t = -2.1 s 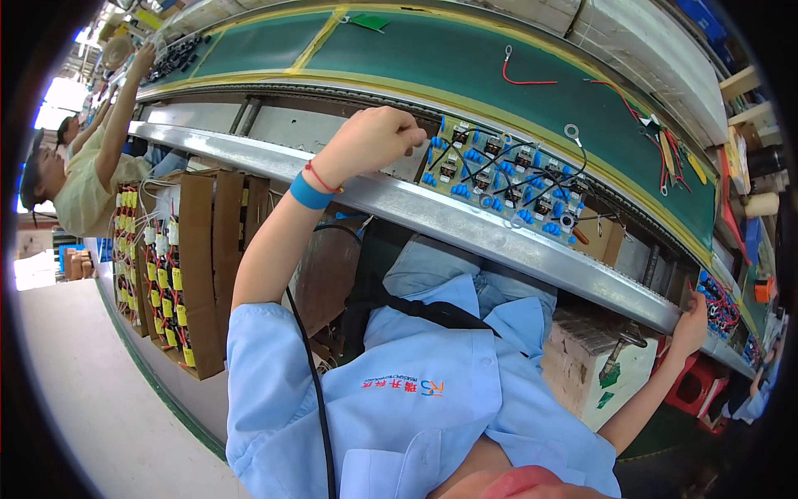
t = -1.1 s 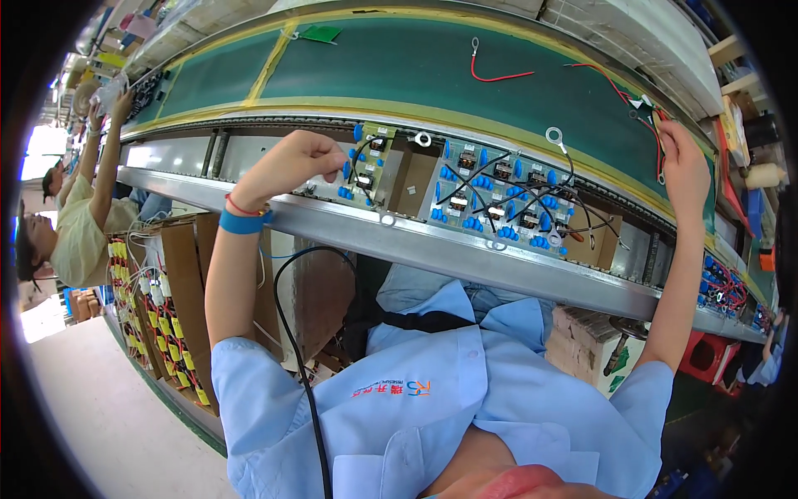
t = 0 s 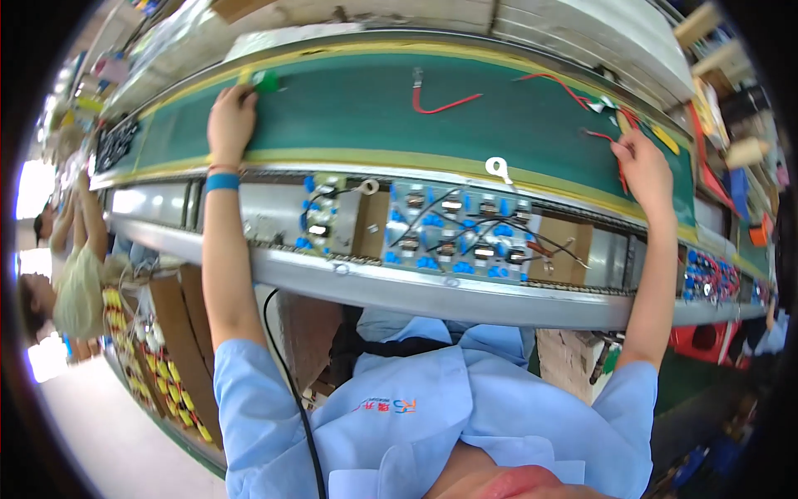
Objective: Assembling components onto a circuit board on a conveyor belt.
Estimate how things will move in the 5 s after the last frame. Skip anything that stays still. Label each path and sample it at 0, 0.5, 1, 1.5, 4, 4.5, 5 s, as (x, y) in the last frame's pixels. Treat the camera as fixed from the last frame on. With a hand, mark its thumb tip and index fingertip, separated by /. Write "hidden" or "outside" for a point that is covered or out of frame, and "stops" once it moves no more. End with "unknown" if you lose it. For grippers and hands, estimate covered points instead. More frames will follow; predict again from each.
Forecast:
red wire with ring terminal: (429, 111) (429, 111) (451, 101) hidden (465, 223) (469, 228) (465, 231)
red wire with ring terminal: (621, 168) (622, 143) (578, 198) (495, 225) (469, 268) stops
left hand: (252, 93)/(251, 87) (287, 74)/(286, 62) (433, 103)/(417, 98) (340, 82)/(346, 70) (432, 222)/(436, 218) (433, 227)/(438, 220) (430, 232)/(435, 226)
right hand: (617, 145)/(625, 148) (637, 121)/(636, 114) (626, 171)/(619, 162) (532, 223)/(533, 216) unknown

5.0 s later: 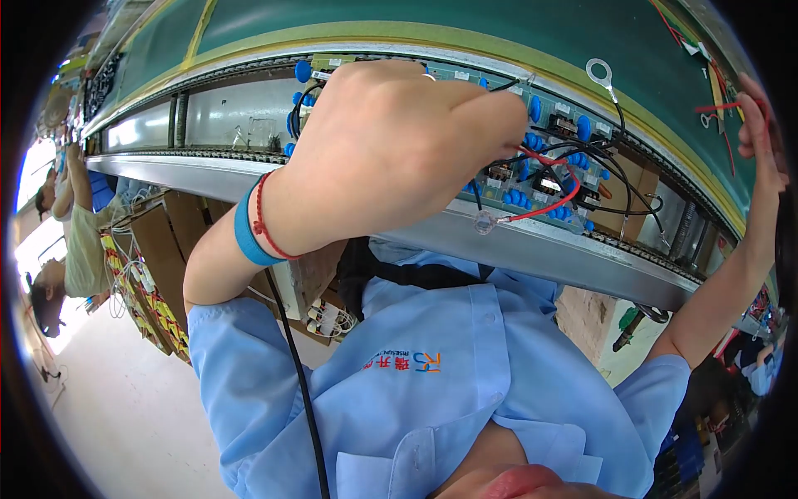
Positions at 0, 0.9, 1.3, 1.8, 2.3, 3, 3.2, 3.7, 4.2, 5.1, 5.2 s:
red wire with ring terminal: (534, 155) (514, 166) stops
red wire with ring terminal: (723, 107) (558, 149) (547, 152) (516, 86) stops
red wire with ring terminal: hidden hidden hidden hidden outside (487, 128) (481, 136) (457, 152) (485, 148) stops
crumpled green tape piece: (692, 49) (692, 49) (692, 49) (692, 49) (692, 49) (692, 49) (692, 49) (692, 49) (692, 49) (684, 26) (687, 19)
left hand: (478, 144)/(488, 137) (427, 17)/(439, 4) (409, 34)/(431, 16) outside outside outside outside outside outside outside outside

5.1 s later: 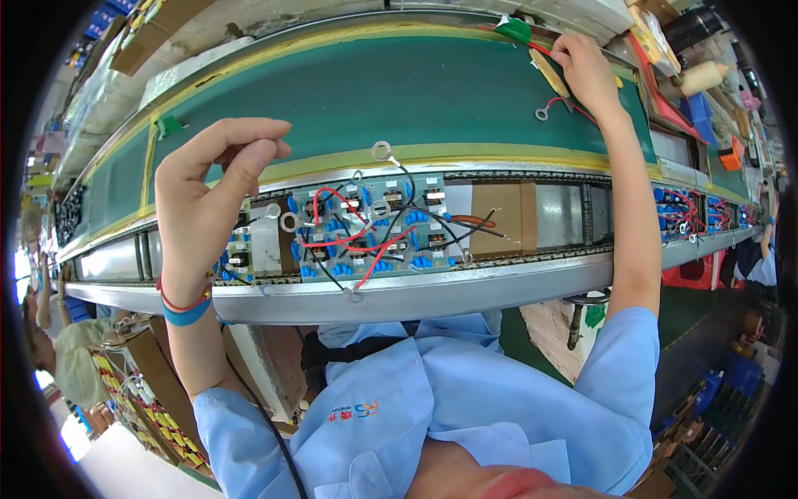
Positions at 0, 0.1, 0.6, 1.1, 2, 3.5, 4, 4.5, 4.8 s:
red wire with large ring terminal: (539, 49) (537, 40) hidden hidden (239, 42) (257, 22) (269, 13) outside (386, 4)
crumpled green tape piece: (512, 30) (508, 23) hidden hidden (253, 120) (271, 84) (230, 95) (203, 106) (187, 112)
left hand: (266, 147)/(279, 130) (262, 138)/(276, 120) (301, 95)/(279, 97) (257, 113)/(242, 117) (229, 92)/(232, 89) (244, 65)/(245, 62) (239, 68)/(236, 67) (245, 89)/(242, 82) (242, 98)/(241, 98)
right hand: (552, 53)/(559, 50) (557, 45)/(563, 43) (337, 25)/(315, 13) (274, 78)/(281, 77) (225, 56)/(234, 51) (255, 41)/(263, 42) (272, 8)/(270, 14) outside outside

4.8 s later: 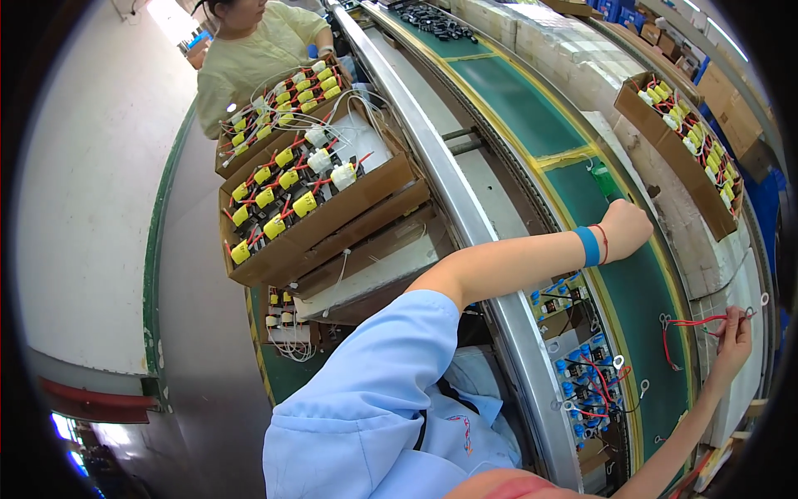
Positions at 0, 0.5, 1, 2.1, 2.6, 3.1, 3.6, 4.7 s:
red wire with large ring terminal: hidden hidden (658, 284) (598, 357) stops
red wire with large ring terminal: hidden hidden (665, 344) (654, 361) (675, 369) (647, 366) (602, 396) hidden
red wire with large ring terminal: hidden hidden hidden (651, 295) (656, 304) (663, 315) (644, 314) hidden
red wire with large ring terminal: (698, 321) (696, 290) (667, 342) (670, 355) (670, 355) (670, 355) (670, 355) hidden
crumpled green tape piece: (615, 196) (625, 232) stops
left hand: (626, 240)/(625, 238) (661, 307)/(661, 305) (642, 273)/(640, 265) (626, 284)/(636, 290) (642, 274)/(637, 266) (659, 293)/(665, 300) (647, 321)/(644, 317) (634, 348)/(640, 342)
right hand: (736, 307)/(729, 308) (707, 285)/(703, 283) (676, 357)/(679, 352) (654, 367)/(654, 365) (680, 358)/(692, 344) (640, 374)/(644, 370) (630, 389)/(629, 377) (694, 374)/(691, 361)

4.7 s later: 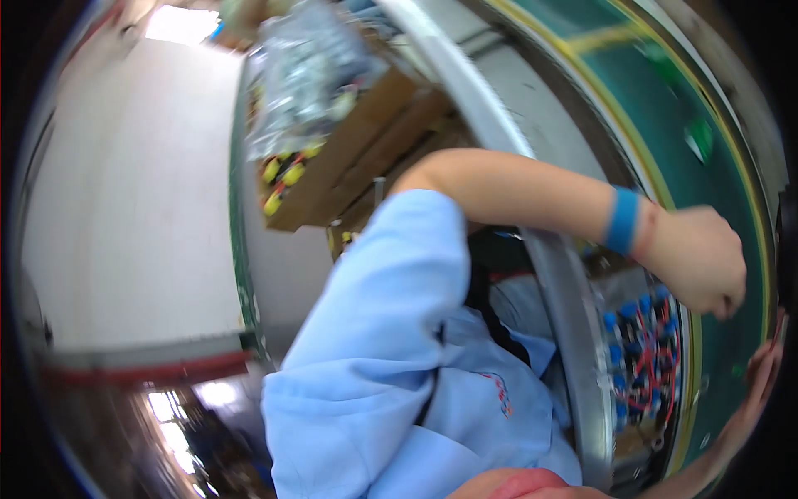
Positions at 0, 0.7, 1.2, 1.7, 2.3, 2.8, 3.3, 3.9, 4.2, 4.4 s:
red wire with large ring terminal: hidden hidden (719, 389) (707, 362) (691, 375) (676, 390) stops
red wire with large ring terminal: hidden hidden (710, 116) (714, 103) (712, 115) (669, 164) (673, 169) (659, 217) (581, 223) (581, 223)
red wire with ring terminal: (720, 443) (720, 443) (720, 443) (720, 443) (720, 443) hidden hidden hidden hidden (735, 256)
left hand: (705, 316)/(713, 308) (765, 237)/(761, 228) (708, 111)/(709, 108) (704, 104)/(706, 89) (701, 113)/(701, 102) (663, 147)/(666, 142) (625, 166)/(634, 158) (652, 177)/(661, 179) (621, 183)/(649, 201) (605, 150)/(639, 145)

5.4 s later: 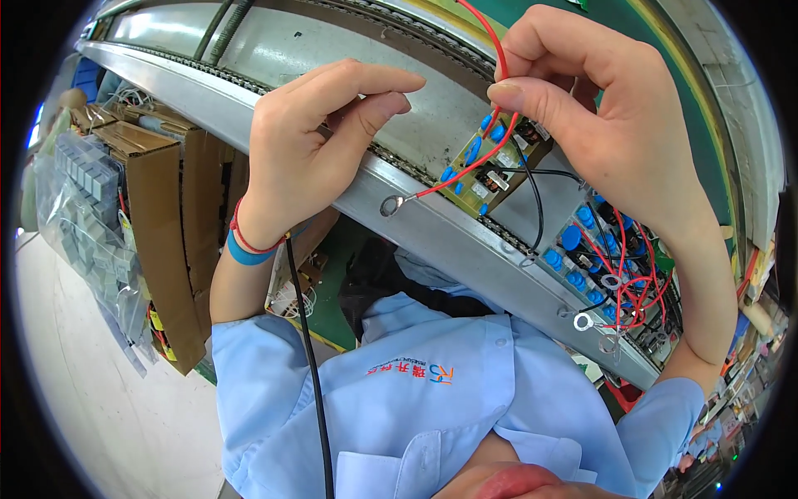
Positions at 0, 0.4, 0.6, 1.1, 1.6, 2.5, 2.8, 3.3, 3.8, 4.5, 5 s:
narrow circuit board with blue capacitors: (493, 168) (493, 168) (493, 168) (493, 168) (517, 140) (507, 147) (515, 154) (577, 213) (640, 292) (667, 326) (678, 341)
wide circuit board panel with blue capacitors: (605, 268) (605, 268) (605, 268) (605, 268) (605, 268) (605, 268) (605, 268) (627, 277) (659, 330) (680, 377) (681, 384)
red wire with ring terminal: (626, 326) (626, 326) (626, 326) (626, 326) (626, 326) (626, 326) (626, 326) (637, 342) (660, 375) hidden hidden
red wire with large ring terminal: (621, 274) (621, 274) (621, 274) (621, 274) (621, 274) (621, 274) (621, 274) (640, 293) hidden hidden hidden
red wire with large ring terminal: (645, 274) (645, 274) (645, 274) (645, 274) (645, 274) (645, 274) (645, 274) (657, 299) hidden hidden hidden
red wire with large ring terminal: (657, 289) (657, 289) (657, 289) (657, 289) (657, 289) (657, 289) (657, 289) (668, 307) hidden hidden hidden
red wire with large ring terminal: (667, 284) (667, 284) (667, 284) (667, 284) (667, 284) (667, 284) (667, 284) (683, 300) hidden hidden hidden
red wire with large ring terminal: (471, 167) (471, 167) (471, 167) (471, 167) (489, 169) (473, 161) (483, 173) (554, 237) (622, 314) hidden hidden
red wire with ring terminal: (495, 44) (556, 87) (567, 86) (575, 94) (601, 92) (573, 109) (576, 123) (647, 201) (689, 287) (702, 327) (701, 337)
left hand: (400, 101)/(417, 84) (402, 101)/(421, 86) (351, 208)/(335, 194) unknown
right hand: (500, 94)/(511, 90) (548, 140)/(562, 128) (544, 136)/(567, 133) (751, 224)/(751, 213) (663, 492)/(670, 468) outside outside outside (595, 385)/(606, 385) (664, 330)/(678, 329) (663, 348)/(673, 351)

